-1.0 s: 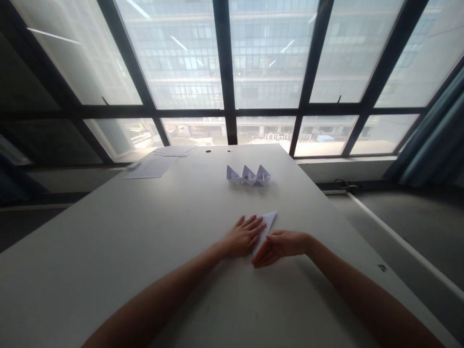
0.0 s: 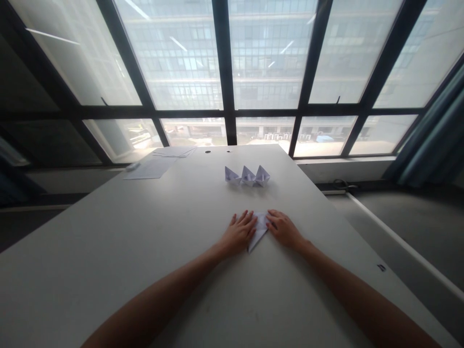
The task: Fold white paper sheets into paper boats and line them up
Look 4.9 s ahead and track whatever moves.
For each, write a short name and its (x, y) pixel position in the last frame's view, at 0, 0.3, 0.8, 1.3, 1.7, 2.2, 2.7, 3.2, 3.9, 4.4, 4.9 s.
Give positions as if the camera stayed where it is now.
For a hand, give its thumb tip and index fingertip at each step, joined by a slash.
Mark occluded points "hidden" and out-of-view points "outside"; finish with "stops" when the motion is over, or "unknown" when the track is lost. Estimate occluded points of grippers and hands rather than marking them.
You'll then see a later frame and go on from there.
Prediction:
left hand: (255, 229)/(258, 217) (251, 220)/(254, 214) (256, 228)/(252, 217) (250, 220)/(251, 212) (247, 219)/(249, 204) (251, 223)/(254, 211) (260, 237)/(258, 215) (250, 222)/(252, 208) (253, 233)/(257, 217) (256, 236)/(261, 219) (256, 236)/(261, 219)
right hand: (267, 224)/(263, 217) (266, 225)/(264, 216) (266, 226)/(263, 217) (268, 220)/(268, 204) (268, 217)/(261, 211) (268, 233)/(253, 223) (261, 233)/(257, 216) (261, 233)/(257, 216) (264, 231)/(260, 212) (269, 224)/(265, 209) (269, 214)/(259, 224)

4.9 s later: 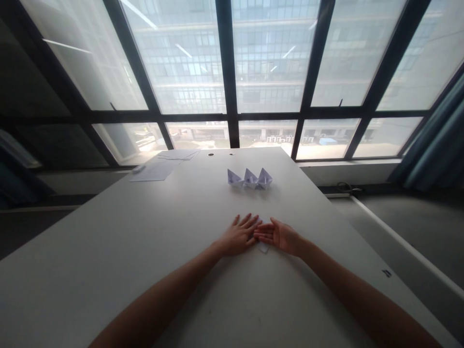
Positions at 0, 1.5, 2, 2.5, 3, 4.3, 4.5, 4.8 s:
folded white paper sheet: (262, 238) (262, 232) (264, 232) (262, 228) (262, 229) (262, 234) stops
left hand: (258, 239)/(263, 222) (254, 233)/(258, 233) (252, 233)/(257, 231) (250, 230)/(253, 229) (248, 224)/(250, 219) (257, 228)/(262, 229) (257, 228)/(262, 230) (254, 229)/(260, 221)
right hand: (270, 216)/(261, 226) (277, 213)/(268, 217) (278, 227)/(271, 230) (274, 229)/(269, 229) (272, 222)/(269, 218) (270, 227)/(271, 225) (268, 228)/(272, 224) (268, 232)/(272, 227)

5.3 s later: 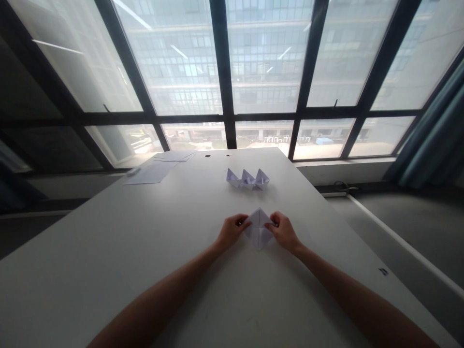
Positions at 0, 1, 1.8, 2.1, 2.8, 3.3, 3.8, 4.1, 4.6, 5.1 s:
left hand: (251, 222)/(251, 217) (250, 225)/(252, 219) (250, 227)/(258, 223) (252, 229)/(258, 222) (257, 238)/(256, 219) stops
right hand: (266, 224)/(271, 224) (268, 222)/(264, 220) (267, 224)/(265, 210) (256, 235)/(254, 217) (263, 231)/(272, 216) (256, 237)/(257, 220) (263, 230)/(269, 213) (268, 225)/(276, 209) stops

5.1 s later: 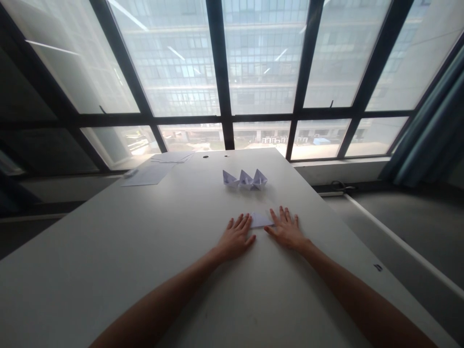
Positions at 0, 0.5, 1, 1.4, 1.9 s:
right hand: (265, 227)/(272, 209) (266, 226)/(271, 209) (267, 224)/(272, 208) (261, 227)/(263, 210) (254, 234)/(253, 219)

